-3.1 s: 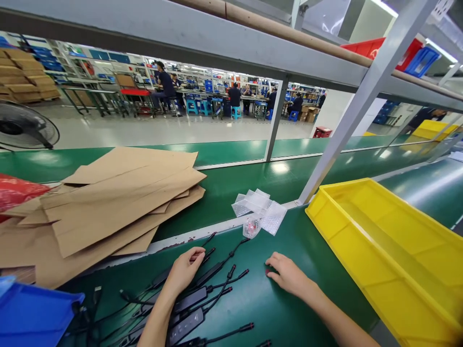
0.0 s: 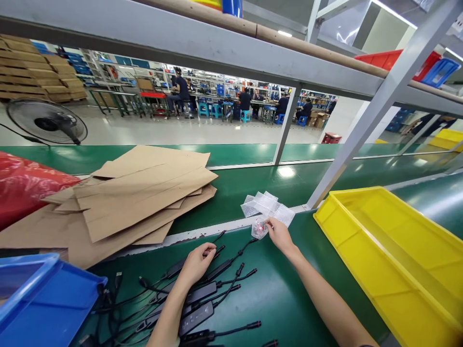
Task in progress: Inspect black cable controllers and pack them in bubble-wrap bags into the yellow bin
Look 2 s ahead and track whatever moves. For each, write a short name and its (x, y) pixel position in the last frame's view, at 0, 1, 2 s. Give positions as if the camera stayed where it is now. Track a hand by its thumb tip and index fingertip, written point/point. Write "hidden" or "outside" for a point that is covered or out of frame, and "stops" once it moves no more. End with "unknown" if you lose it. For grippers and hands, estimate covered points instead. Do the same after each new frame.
right hand: (268, 225)/(265, 226) (267, 224)/(261, 224) (263, 223)/(261, 218)

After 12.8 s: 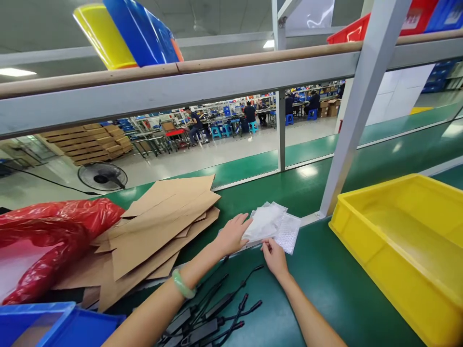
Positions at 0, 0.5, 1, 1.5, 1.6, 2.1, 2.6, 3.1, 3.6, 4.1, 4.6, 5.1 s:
black cable controller: hidden outside outside outside outside outside outside outside (184, 343) outside outside outside
left hand: (246, 240)/(253, 221) outside outside outside outside outside (138, 346)/(155, 334) (182, 337)/(190, 325) (190, 337)/(194, 318) (183, 336)/(195, 329) (209, 343)/(214, 331) outside/(252, 329)
right hand: (265, 243)/(260, 244) (269, 244)/(269, 250) (261, 274)/(265, 281) (261, 278)/(266, 286) (260, 279)/(264, 286) (258, 279)/(263, 288) outside outside (232, 344)/outside outside (246, 329)/(228, 322) (246, 334)/(231, 335)

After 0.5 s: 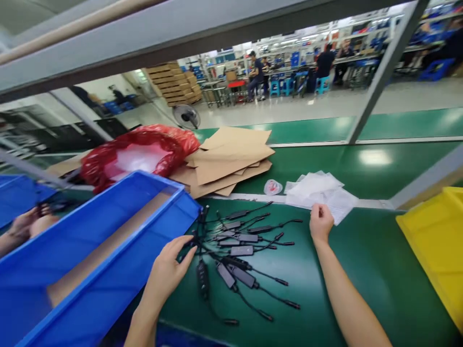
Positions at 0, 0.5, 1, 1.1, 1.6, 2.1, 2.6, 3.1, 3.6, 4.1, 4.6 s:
black cable controller: (203, 279) (201, 287) (129, 223) (144, 218) (145, 211) (225, 233) (239, 234) (240, 235) (239, 238) (249, 245) (270, 258)
left hand: (195, 249)/(194, 240) (189, 284)/(205, 277) (146, 210)/(143, 209) (163, 210)/(159, 207) (154, 203)/(159, 198) (223, 217)/(231, 217) (242, 229)/(244, 227) (244, 233)/(246, 226) (240, 230)/(246, 232) (256, 243)/(258, 239) (279, 265)/(285, 253)
right hand: (314, 206)/(311, 211) (301, 224)/(300, 231) (300, 227)/(300, 235) (298, 227)/(299, 234) (296, 226)/(297, 235) (263, 263)/(254, 252) (253, 268)/(246, 273) (270, 252)/(262, 253) (269, 255)/(261, 252) (282, 250)/(272, 238) (282, 252)/(271, 247)

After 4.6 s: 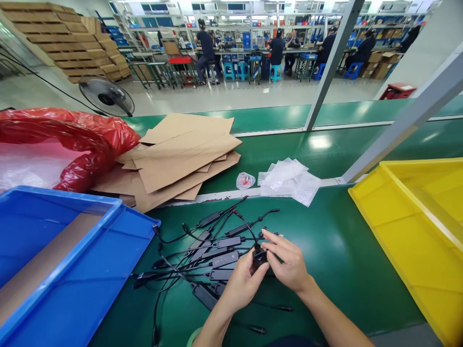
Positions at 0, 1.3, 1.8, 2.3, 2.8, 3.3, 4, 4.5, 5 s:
black cable controller: (260, 259) (264, 262) (268, 274) (236, 254) (243, 254) (246, 255) (251, 276) (254, 284) (241, 253)
left hand: (269, 263)/(272, 247) (275, 263)/(277, 268) (280, 282)/(276, 291) (241, 247)/(244, 244) (248, 248)/(248, 236) (255, 254)/(254, 234) (265, 280)/(266, 284) (265, 296)/(265, 310) (249, 248)/(253, 250)
right hand: (271, 249)/(258, 247) (263, 255)/(259, 239) (307, 226)/(312, 214) (254, 256)/(250, 256) (256, 254)/(253, 259) (264, 249)/(259, 241) (262, 260)/(255, 263) (260, 275)/(263, 276) (249, 269)/(246, 255)

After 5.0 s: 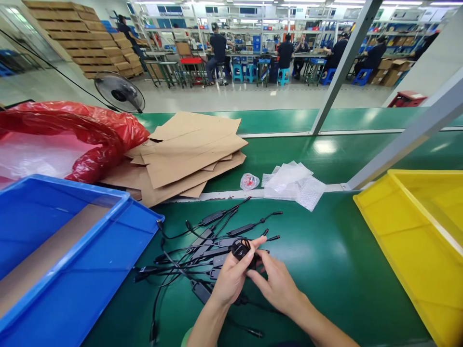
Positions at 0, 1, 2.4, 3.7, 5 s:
black cable controller: (244, 254) (263, 266) (289, 262) (265, 274) (257, 267)
bubble-wrap bag: hidden hidden (236, 226) (235, 241) (246, 258)
left hand: (252, 249)/(255, 251) (254, 220)/(250, 245) (232, 242)/(229, 237) (250, 265)/(253, 274) (260, 279)/(262, 289)
right hand: (251, 270)/(248, 256) (266, 271)/(265, 277) (297, 273)/(295, 286) (276, 282)/(276, 288) (267, 280)/(259, 265)

